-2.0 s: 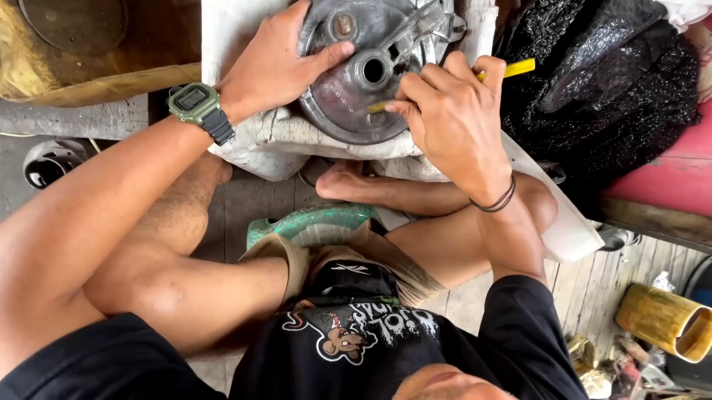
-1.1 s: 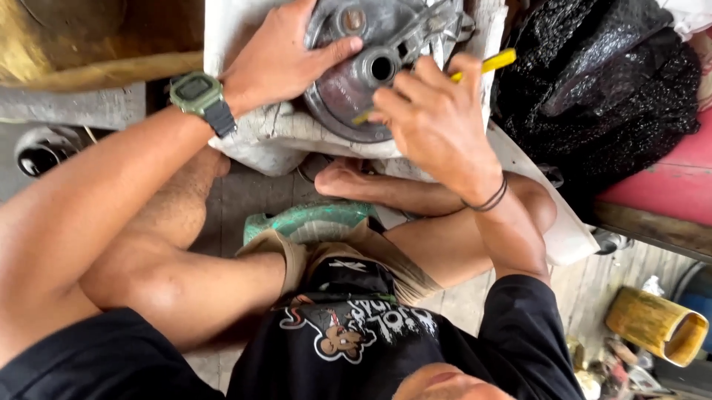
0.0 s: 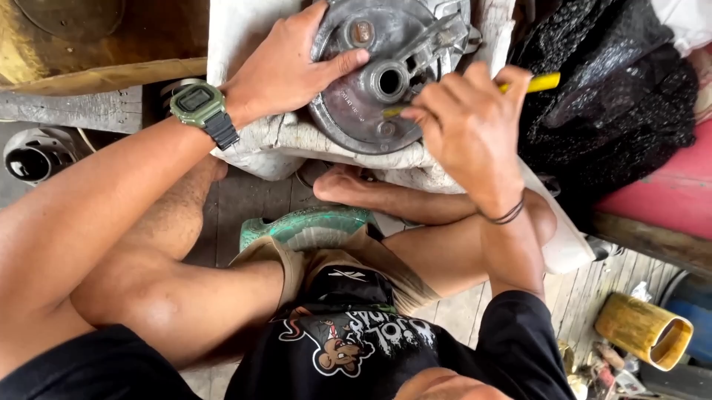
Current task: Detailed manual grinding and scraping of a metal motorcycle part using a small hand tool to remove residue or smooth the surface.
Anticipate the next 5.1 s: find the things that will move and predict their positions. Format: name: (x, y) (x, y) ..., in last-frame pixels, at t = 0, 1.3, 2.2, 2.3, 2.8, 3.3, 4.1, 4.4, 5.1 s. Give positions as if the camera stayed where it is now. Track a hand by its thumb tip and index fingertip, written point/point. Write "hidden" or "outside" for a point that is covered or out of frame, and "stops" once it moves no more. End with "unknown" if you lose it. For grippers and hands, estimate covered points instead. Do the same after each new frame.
round metal brake backing plate: (384, 76) (376, 72) (376, 67) (375, 68) (372, 66) (373, 64) (370, 62) stops
yellow utility knife: (473, 96) (462, 93) (469, 87) (440, 98) (452, 92) (469, 80) (455, 81) (464, 80) (442, 90)
left hand: (361, 60)/(349, 24) (352, 57)/(346, 18) (353, 53)/(344, 18) (355, 51)/(339, 23) (352, 49)/(338, 21) (352, 47)/(340, 15) (350, 47)/(337, 15) stops
right hand: (404, 92)/(423, 105) (390, 92)/(412, 99) (406, 82)/(428, 92) (372, 101)/(398, 111) (385, 86)/(414, 94) (406, 79)/(425, 89) (390, 83)/(411, 91) (399, 80)/(421, 89) (381, 96)/(401, 97)

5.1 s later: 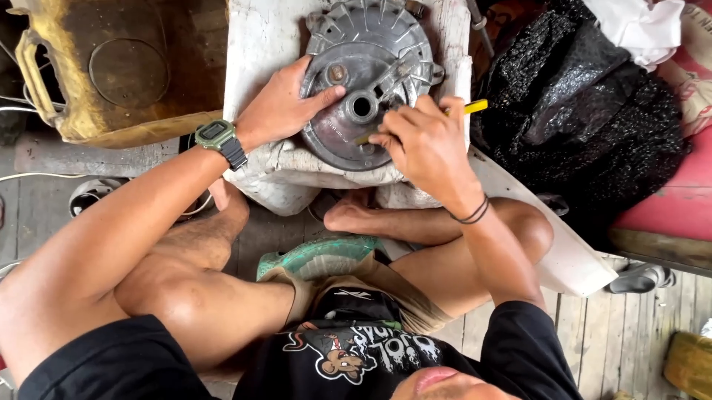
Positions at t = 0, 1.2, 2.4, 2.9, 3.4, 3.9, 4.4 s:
yellow utility knife: (423, 122) (440, 111) (426, 131) (412, 143) (417, 170) (403, 171) (400, 176)
left hand: (341, 93)/(331, 74) (340, 98)/(328, 79) (342, 101)/(326, 85) (343, 102)/(330, 82) (348, 98)/(320, 92) (346, 100)/(322, 92) (348, 101)/(326, 84)
right hand: (372, 131)/(389, 131) (391, 119)/(407, 124) (369, 133)/(388, 140) (356, 141)/(373, 146) (372, 159)/(391, 161) (359, 159)/(379, 161) (359, 165)/(378, 163)

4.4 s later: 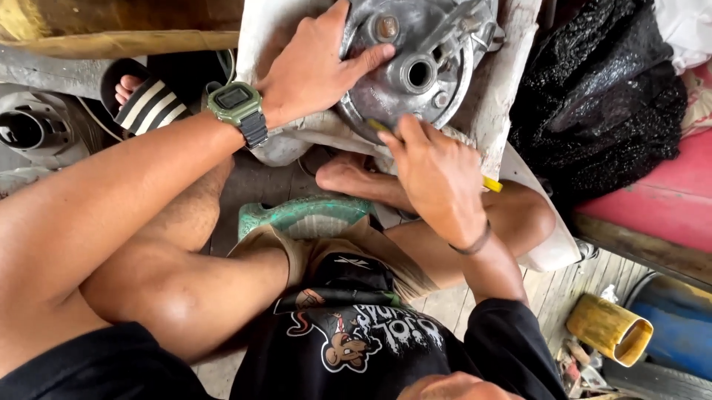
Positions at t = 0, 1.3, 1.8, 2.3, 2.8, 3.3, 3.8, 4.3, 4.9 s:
round metal brake backing plate: (408, 67) (407, 68) (409, 65) (402, 59) (412, 48) (409, 50) (410, 43) (408, 41) (390, 76)
yellow utility knife: (434, 154) (438, 163) (418, 140) (444, 149) (531, 29) (479, 71) stops
thin dark metal scraper: hidden hidden hidden hidden hidden outside hidden hidden (481, 146)
left hand: (389, 53)/(362, 23) (387, 55)/(358, 33) (387, 51)/(358, 31) (372, 53)/(354, 27) (364, 99)/(348, 6) (367, 89)/(346, 21) (369, 45)/(344, 21) (357, 28)/(336, 22) (426, 77)/(401, 16)
right hand: (387, 134)/(411, 136) (394, 142)/(419, 148) (373, 120)/(397, 126) (402, 134)/(422, 136) (526, 52)/(552, 9) outside unknown

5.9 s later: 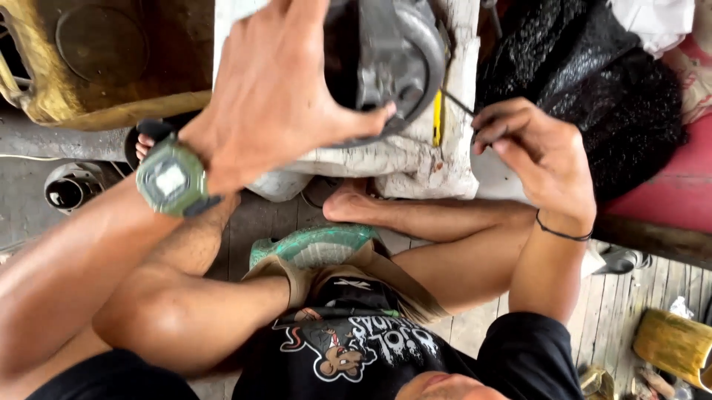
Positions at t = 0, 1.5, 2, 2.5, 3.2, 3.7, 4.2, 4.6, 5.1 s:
round metal brake backing plate: (384, 67) (388, 66) (372, 75) (358, 83) (350, 108) (352, 119) (361, 116) (364, 115) (366, 121)
thin dark metal scraper: (481, 118) (462, 79) (455, 93) (465, 81) (454, 80) (439, 89) (443, 95) (450, 104) (442, 109)
left hand: (388, 111)/outside (388, 119)/(401, 8) unknown
right hand: (497, 145)/(493, 141) (446, 78)/(449, 75) (443, 99)/(440, 92) (452, 80)/(450, 73) (436, 79)/(439, 81) (432, 89)/(433, 87) (432, 103)/(437, 92) (428, 120)/(444, 96) (424, 125)/(436, 95)

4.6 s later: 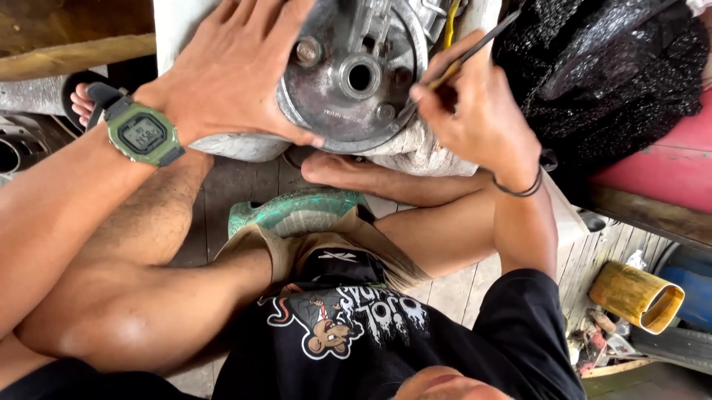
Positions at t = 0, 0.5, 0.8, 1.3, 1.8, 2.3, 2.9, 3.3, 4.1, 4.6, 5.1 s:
thin dark metal scraper: (456, 64) (446, 69) (459, 55) (465, 55) (460, 96) (456, 118) (449, 136) (458, 120) (454, 124) (460, 110) (464, 110)
left hand: (313, 141)/outside (337, 130)/outside (351, 125)/outside (355, 114)/outside (357, 107)/(389, 3) (359, 105)/(386, 3) (361, 103)/(383, 3) (361, 102)/(382, 2) (360, 104)/(385, 2) stops
right hand: (428, 83)/(450, 55) (422, 88)/(440, 52) (428, 80)/(447, 50) (426, 82)/(445, 52) (421, 98)/(443, 91) (417, 111)/(442, 113) (412, 123)/(438, 122) (415, 112)/(439, 111) (422, 112)/(441, 111) (423, 107)/(445, 103) (422, 107)/(447, 105)

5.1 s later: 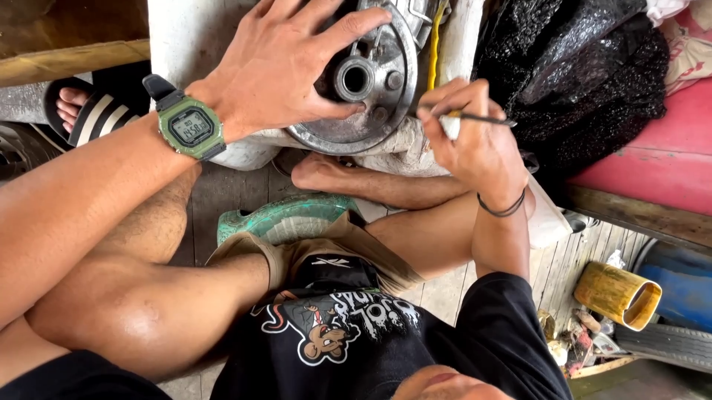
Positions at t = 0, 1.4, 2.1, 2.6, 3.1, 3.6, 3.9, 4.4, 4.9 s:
thin dark metal scraper: (457, 114) (462, 88) (468, 75) (472, 68) (470, 57) (456, 72) (449, 82) (457, 75) (457, 90)
right hand: (417, 112)/(441, 110) (428, 93)/(449, 82) (433, 81)/(459, 71) (434, 73)/(459, 65) (430, 60)/(456, 52) (429, 75)/(446, 66) (427, 86)/(440, 74) (429, 77)/(444, 73) (427, 90)/(446, 84)

